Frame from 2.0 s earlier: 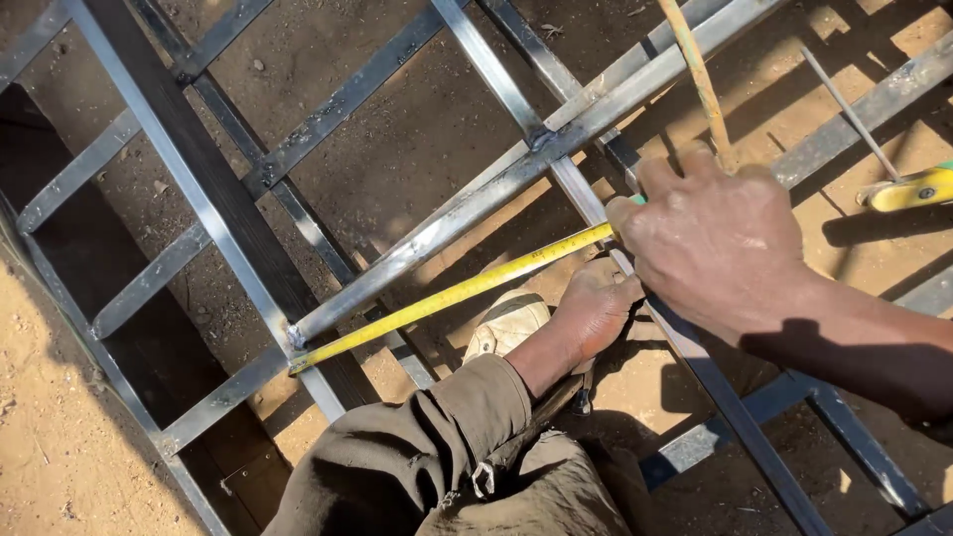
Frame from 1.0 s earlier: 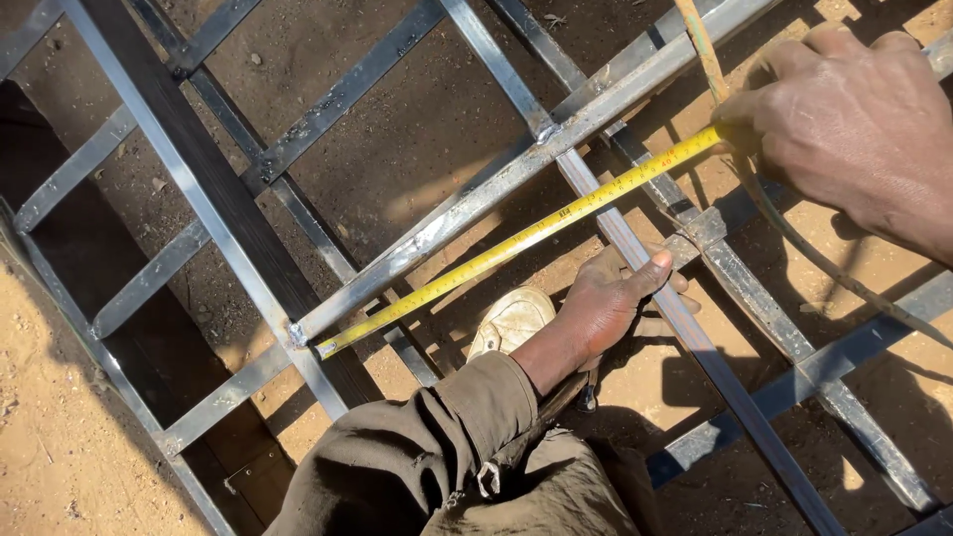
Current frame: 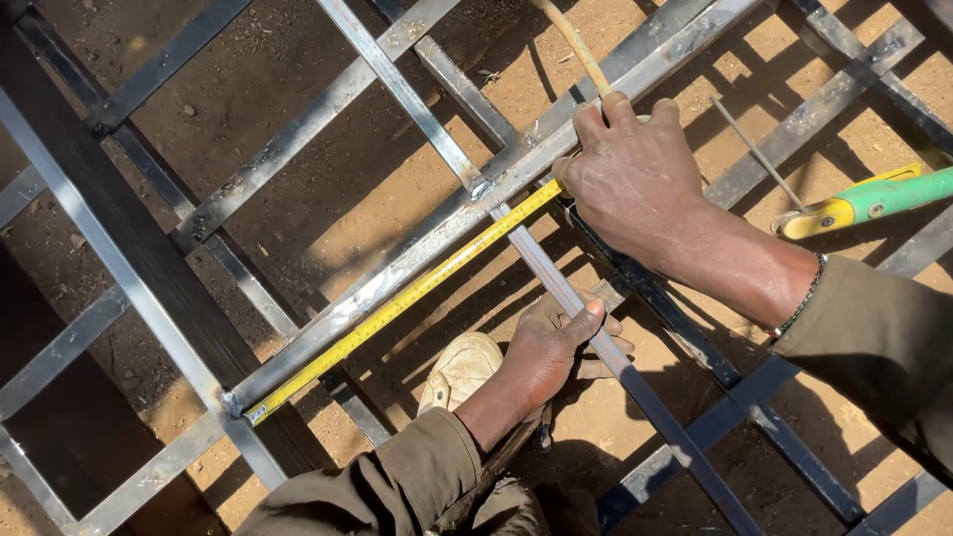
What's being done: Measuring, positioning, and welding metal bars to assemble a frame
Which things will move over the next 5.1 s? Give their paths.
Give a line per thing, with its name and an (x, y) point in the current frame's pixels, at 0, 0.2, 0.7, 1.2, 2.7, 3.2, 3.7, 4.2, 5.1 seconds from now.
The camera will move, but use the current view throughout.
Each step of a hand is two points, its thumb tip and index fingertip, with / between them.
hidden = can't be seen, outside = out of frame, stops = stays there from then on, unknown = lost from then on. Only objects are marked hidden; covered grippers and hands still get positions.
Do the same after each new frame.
orange and green tape measure with yellow blade: (424, 284) (423, 285) (421, 286) (421, 288) (754, 402) (747, 414) stops
green and yellow welding electrode holder: (871, 203) (871, 203) (871, 203) (871, 203) (871, 203) (910, 192) outside outside (789, 352)
thin square steel bar: (625, 372) (624, 373) (623, 375) (623, 375) (682, 439) (663, 414) (640, 392) (634, 390) (625, 376)
right hand: (584, 175)/(581, 174) (577, 170)/(583, 173) (590, 173)/(584, 179) (585, 173)/(585, 177) (725, 383)/(721, 356) (870, 235)/(858, 193) (881, 246)/(933, 191) (917, 254)/outside (741, 395)/(776, 334)

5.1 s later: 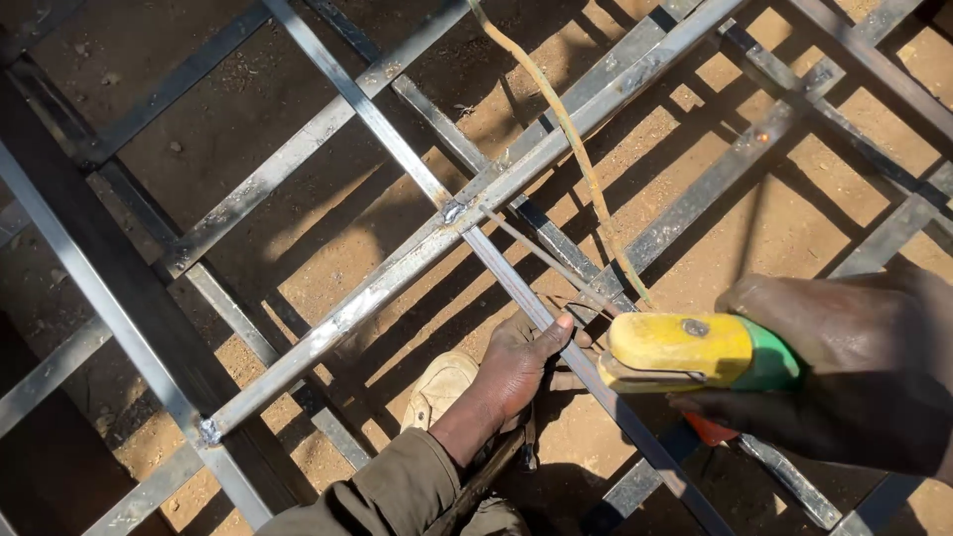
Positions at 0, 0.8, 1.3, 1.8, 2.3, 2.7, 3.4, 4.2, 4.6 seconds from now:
green and yellow welding electrode holder: (744, 354) (680, 342) (680, 346) (683, 340) (679, 347) (696, 333) (911, 280) (778, 294) (773, 286)
steel claw hammer: (493, 469) (493, 469) (493, 469) (493, 469) (493, 469) (493, 469) (493, 469) (511, 459) outside
thin square steel bar: (599, 387) (612, 399) (613, 403) (609, 398) (611, 401) (604, 389) (612, 394) (701, 468) (701, 468)
left hand: (567, 319)/(570, 321) (570, 321)/(577, 316) (568, 322)/(575, 316) (570, 318)/(577, 313) (571, 323)/(576, 316) (569, 321)/(575, 323) (562, 359)/(546, 382) (480, 519)/(456, 512) (383, 515)/(425, 479)
right hand: (700, 395)/(730, 337) (646, 392)/(654, 320) (649, 390)/(680, 345) (652, 394)/(660, 317) (643, 399)/(658, 321) (656, 380)/(680, 305) (805, 275)/(893, 270) (792, 314)/(798, 311) (741, 339)/(768, 303)

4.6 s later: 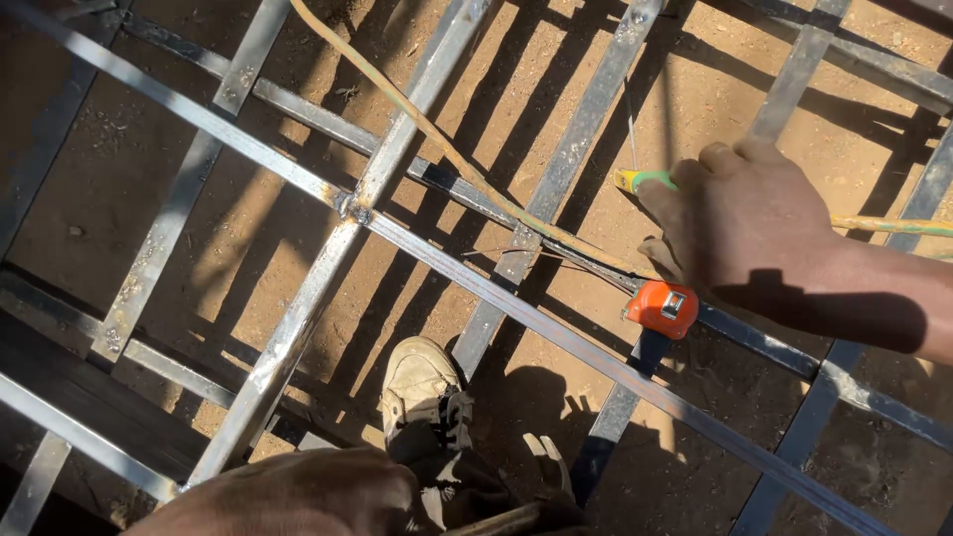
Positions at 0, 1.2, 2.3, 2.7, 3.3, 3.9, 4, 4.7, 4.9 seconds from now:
green and yellow welding electrode holder: (667, 185) (656, 144) stops
steel claw hammer: (509, 515) (717, 74) outside outside (604, 7) outside outside outside outside
left hand: outside/(380, 489) outside outside outside outside outside outside outside outside
right hand: (648, 248)/(666, 204) (664, 51)/(686, 75) outside outside outside outside outside outside outside

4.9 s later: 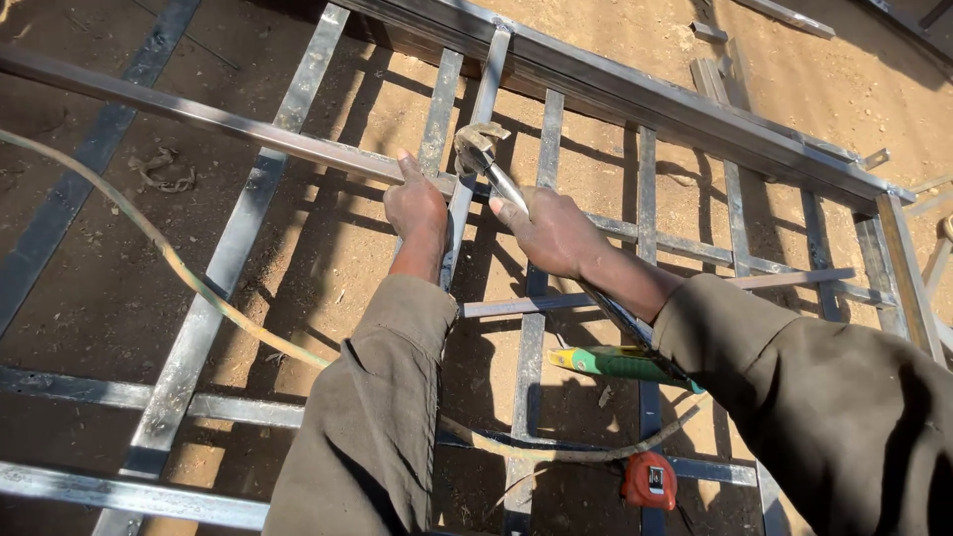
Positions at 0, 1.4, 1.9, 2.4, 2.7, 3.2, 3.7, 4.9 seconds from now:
orange and green tape measure with yellow blade: (649, 481) (649, 481) (649, 481) (649, 481) (649, 481) (649, 481) (669, 490) (614, 226)
steel claw hammer: (554, 250) hidden hidden (801, 215) (768, 237) (645, 250) (651, 290) (673, 259)
thin square steel bar: (223, 122) (337, 155) (355, 144) (391, 121) (391, 121) (325, 114) hidden (274, 76)
left hand: (401, 153)/(416, 194) (438, 221)/(442, 218) (396, 240)/(385, 262) (687, 49)/(641, 90) (464, 135)/(443, 133) (453, 193)/(436, 182) (660, 468)/(665, 443) (662, 250)/(658, 181)

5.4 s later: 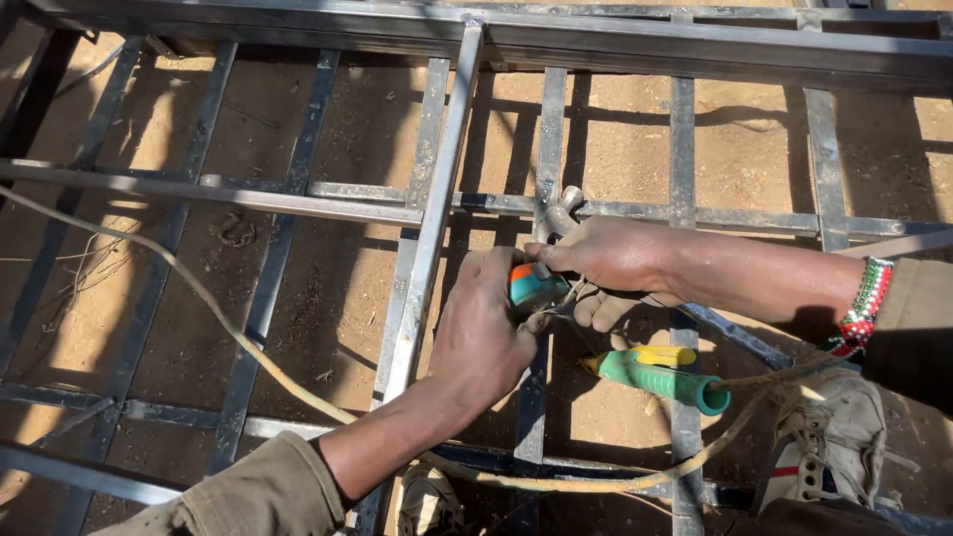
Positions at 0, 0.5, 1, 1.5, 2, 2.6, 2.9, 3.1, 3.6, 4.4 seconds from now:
orange and green tape measure with yellow blade: (533, 287) (515, 329) (456, 353) (343, 340) (355, 371) (363, 339) (371, 352) (376, 349) stops
green and yellow welding electrode holder: (655, 377) (655, 377) (655, 377) (655, 377) (661, 389) (633, 362) (654, 380) stops
steel claw hammer: (663, 295) (663, 295) (663, 295) (663, 295) (663, 295) (663, 295) (607, 298) (610, 288) (561, 245) (416, 176)
left hand: (547, 323)/(523, 269) (544, 350)/(543, 285) (485, 358)/(493, 355) (371, 312)/(368, 311) (377, 337)/(374, 339) (380, 319)/(363, 320) (388, 325)/(378, 327) (387, 318)/(381, 320) (378, 317)/(373, 323) (380, 319)/(371, 326)
right hand: (525, 255)/(550, 276) (576, 231)/(586, 229) outside (678, 221)/(697, 229) (649, 382)/(640, 386) (625, 386)/(638, 371) (620, 289)/(632, 280) (635, 278)/(641, 256) (614, 239)/(629, 243) (460, 159)/(457, 153)

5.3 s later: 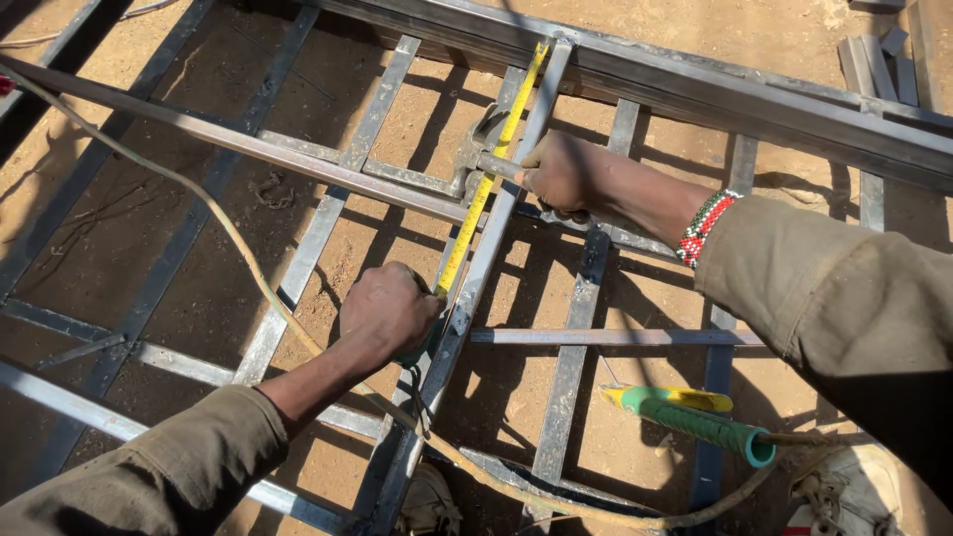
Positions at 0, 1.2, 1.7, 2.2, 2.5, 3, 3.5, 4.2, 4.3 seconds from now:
left hand: (427, 298)/(416, 304) (436, 300)/(413, 304) (439, 297)/(424, 298) (455, 291)/(436, 293) (459, 287)/(434, 284) (453, 286)/(431, 280) (439, 280)/(426, 279) stops
right hand: (528, 181)/(535, 197) (508, 178)/(505, 176) (531, 181)/(526, 190) (534, 178)/(533, 168) (540, 186)/(533, 182) (542, 171)/(538, 167) (532, 171)/(528, 177) (530, 186)/(547, 206) (533, 182)/(544, 207)

